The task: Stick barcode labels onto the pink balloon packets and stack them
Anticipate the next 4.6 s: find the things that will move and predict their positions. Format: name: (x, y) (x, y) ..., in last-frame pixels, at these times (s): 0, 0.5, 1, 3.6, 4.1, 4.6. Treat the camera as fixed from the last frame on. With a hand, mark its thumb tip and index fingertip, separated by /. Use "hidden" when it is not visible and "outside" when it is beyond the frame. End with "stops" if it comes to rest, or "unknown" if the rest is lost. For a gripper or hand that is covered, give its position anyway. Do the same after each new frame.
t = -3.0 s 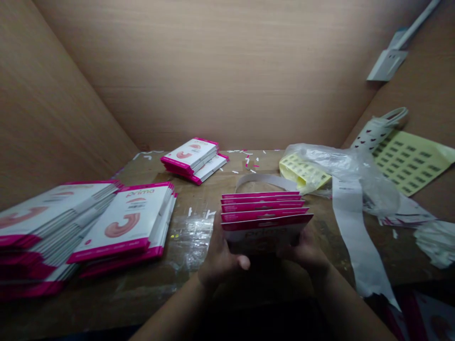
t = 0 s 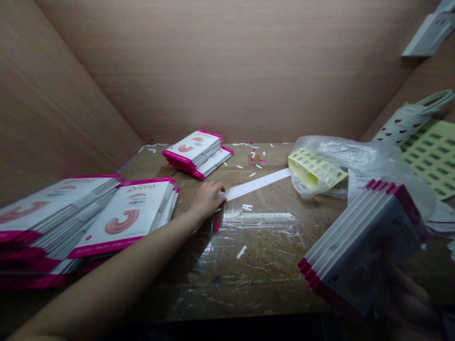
stack of pink balloon packets: (364, 248) (331, 228) (288, 202) (249, 214) stops
single pink balloon packet: (373, 258) (340, 233) (298, 201) (249, 213) stops
white paper band: (256, 184) (287, 147) (231, 247) hidden hidden (293, 231)
white barcode label: hidden hidden hidden (370, 193) (384, 203) (315, 189)
long white label backing strip: (358, 183) (358, 183) (358, 183) (370, 242) (386, 243) (378, 239)
left hand: (224, 201)/(225, 195) (239, 176)/(235, 175) (201, 239)/(201, 239) unknown

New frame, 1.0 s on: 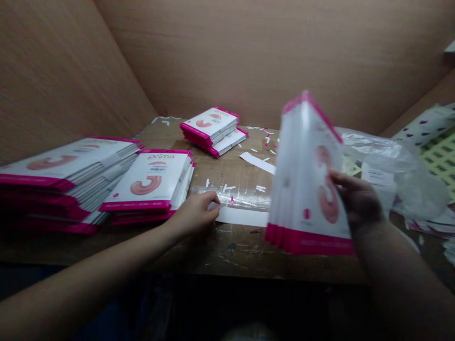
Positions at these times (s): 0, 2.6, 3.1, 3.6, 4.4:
stack of pink balloon packets: (311, 182) (268, 191) stops
single pink balloon packet: (322, 182) (268, 190) stops
white paper band: (249, 218) hidden hidden (309, 210) (292, 208)
white barcode label: hidden (381, 188) (396, 196) (335, 175) hidden
long white label backing strip: (380, 185) (370, 232) (386, 232) (380, 229) (380, 229)
right hand: (322, 181)/(313, 182) (396, 194)/(388, 196) (406, 209)/(393, 208) (338, 222)/(340, 193) unknown

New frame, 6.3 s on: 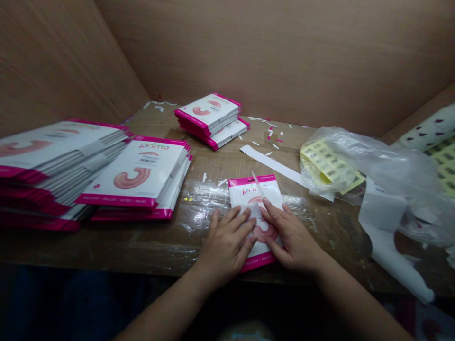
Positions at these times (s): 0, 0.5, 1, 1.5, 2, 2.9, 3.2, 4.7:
stack of pink balloon packets: (259, 220) (258, 219) (258, 219) (259, 219) (261, 217) (262, 217) (262, 218) (202, 110)
single pink balloon packet: (259, 218) (258, 217) (258, 217) (259, 217) (261, 215) (262, 215) (262, 216) (202, 108)
pile of banded pink balloon packets: (208, 113) (208, 113) (208, 113) (208, 113) (208, 113) (208, 113) (208, 113) (207, 130)
white paper band: (256, 210) (256, 210) (257, 211) (258, 211) (260, 210) (259, 210) (261, 211) (203, 102)
white barcode label: (257, 184) (254, 187) (278, 181) (268, 188) (265, 197) (260, 209) (261, 210) (204, 101)
left hand: (253, 239)/(257, 223) (256, 240)/(256, 219) (256, 242)/(257, 221) (260, 241)/(262, 221) (266, 242)/(266, 222) (266, 242)/(266, 226) (258, 240)/(262, 224) unknown
right hand: (269, 238)/(263, 203) (268, 238)/(261, 205) (269, 237)/(268, 202) (269, 239)/(267, 201) (280, 224)/(273, 199) (260, 208)/(270, 205) (292, 201)/(298, 196) (210, 107)/(217, 120)

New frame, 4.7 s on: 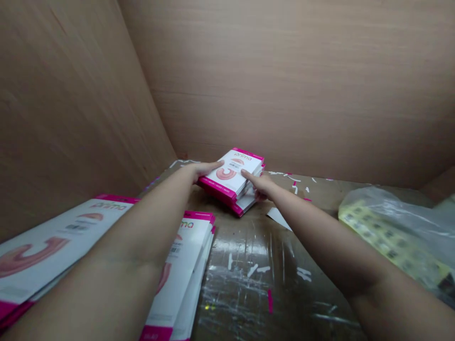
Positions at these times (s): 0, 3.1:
pile of banded pink balloon packets: (233, 188) outside

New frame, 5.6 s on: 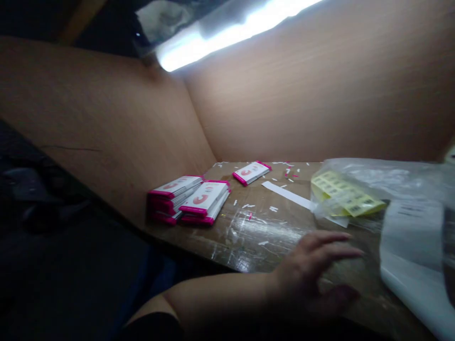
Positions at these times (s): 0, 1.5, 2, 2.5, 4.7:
banded stack of pink balloon packets: (205, 200) (206, 226) (209, 227) (213, 227) hidden
banded bundle of pink balloon packets: (252, 172) (252, 172) (244, 174) (244, 162) hidden
left hand: (364, 304)/(369, 259) (188, 231)/(200, 230) unknown

